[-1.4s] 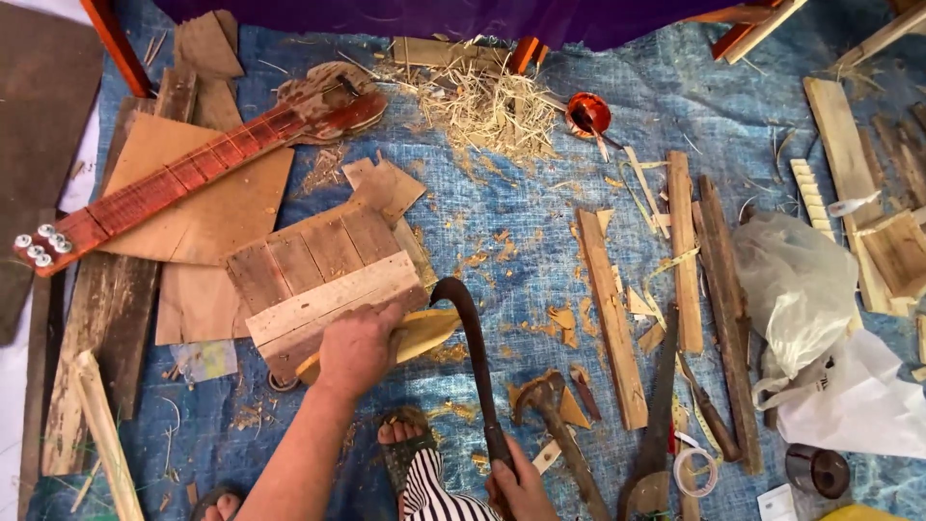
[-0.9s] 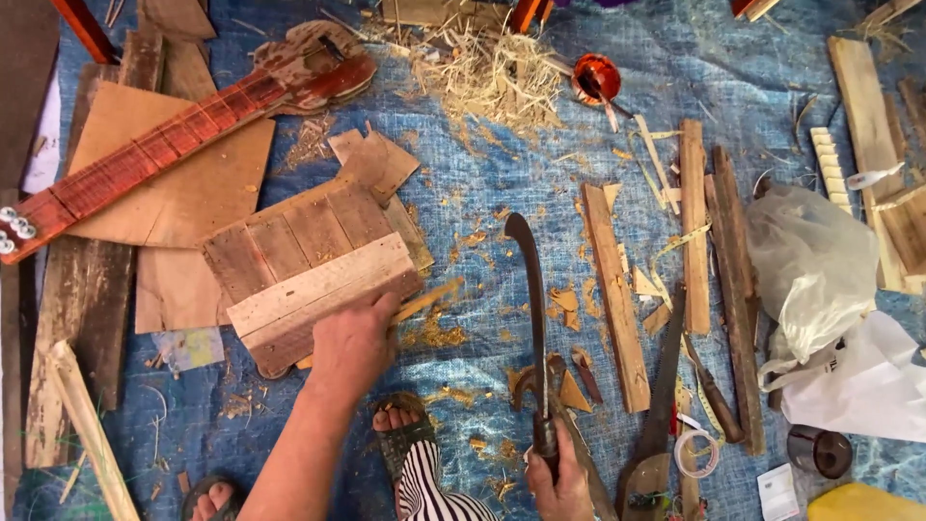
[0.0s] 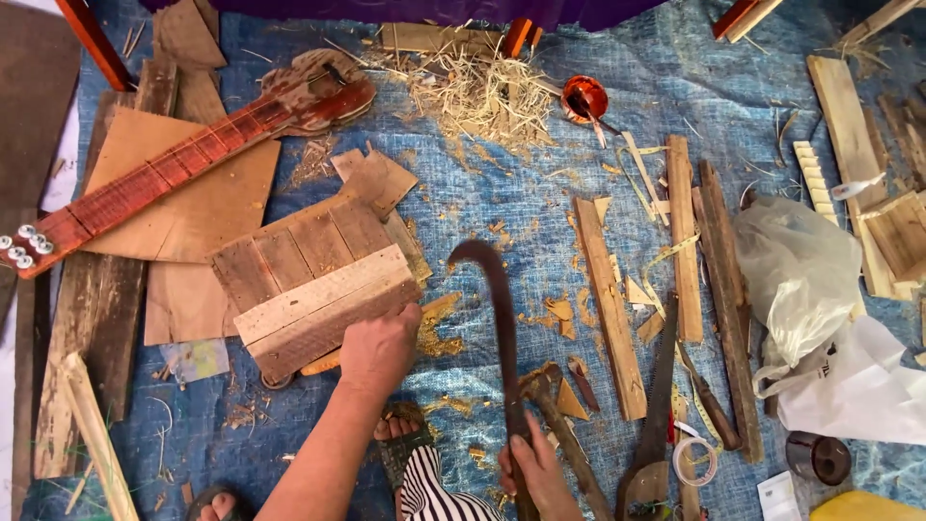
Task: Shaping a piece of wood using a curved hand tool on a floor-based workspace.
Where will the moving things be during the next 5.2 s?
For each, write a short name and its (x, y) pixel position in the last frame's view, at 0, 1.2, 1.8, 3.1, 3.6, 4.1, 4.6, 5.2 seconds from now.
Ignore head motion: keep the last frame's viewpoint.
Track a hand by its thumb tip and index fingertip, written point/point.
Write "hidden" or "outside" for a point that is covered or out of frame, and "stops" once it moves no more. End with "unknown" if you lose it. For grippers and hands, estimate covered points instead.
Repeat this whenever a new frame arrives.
curved billhook knife: (508, 362) (524, 343) (537, 335) (593, 320) (520, 350) (484, 374) (622, 330) (524, 333)
right hand: (512, 436)/(512, 404) (525, 431)/(535, 397) (520, 454)/(549, 409) (542, 457)/(558, 414) (521, 448)/(528, 407) (498, 454)/(502, 421) (559, 475)/(568, 422) (521, 443)/(528, 410)

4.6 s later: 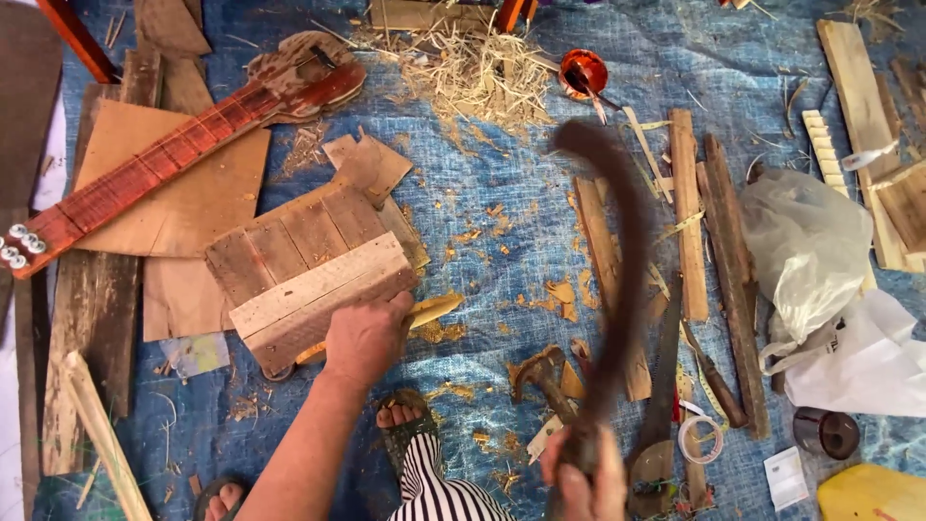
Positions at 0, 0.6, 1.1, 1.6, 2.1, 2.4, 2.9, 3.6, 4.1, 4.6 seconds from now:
round yellowish wooden board: (388, 324) (389, 320) (382, 320) (384, 324) (377, 326) (385, 326) (400, 314) (390, 313) (385, 327) (459, 352)
curved billhook knife: (625, 311) (525, 316) (475, 362) (469, 357) (548, 318) (479, 365) (658, 301) (500, 348) (529, 351) hidden
left hand: (404, 309)/(397, 308) (396, 313)/(389, 309) (396, 318)/(388, 314) (390, 313)/(382, 310) (384, 315)/(375, 309) (381, 320)/(378, 303) (399, 313)/(395, 311) (387, 312)/(383, 307) (355, 320)/(346, 300) (368, 359)/(343, 311)
right hand: (560, 457)/(570, 405) (523, 425)/(530, 391) (497, 442)/(494, 414) (484, 438)/(491, 402) (515, 450)/(522, 418) (493, 441)/(483, 421) (550, 444)/(563, 404) (497, 433)/(500, 408) (518, 413)/(537, 390) (561, 367)/(557, 336)

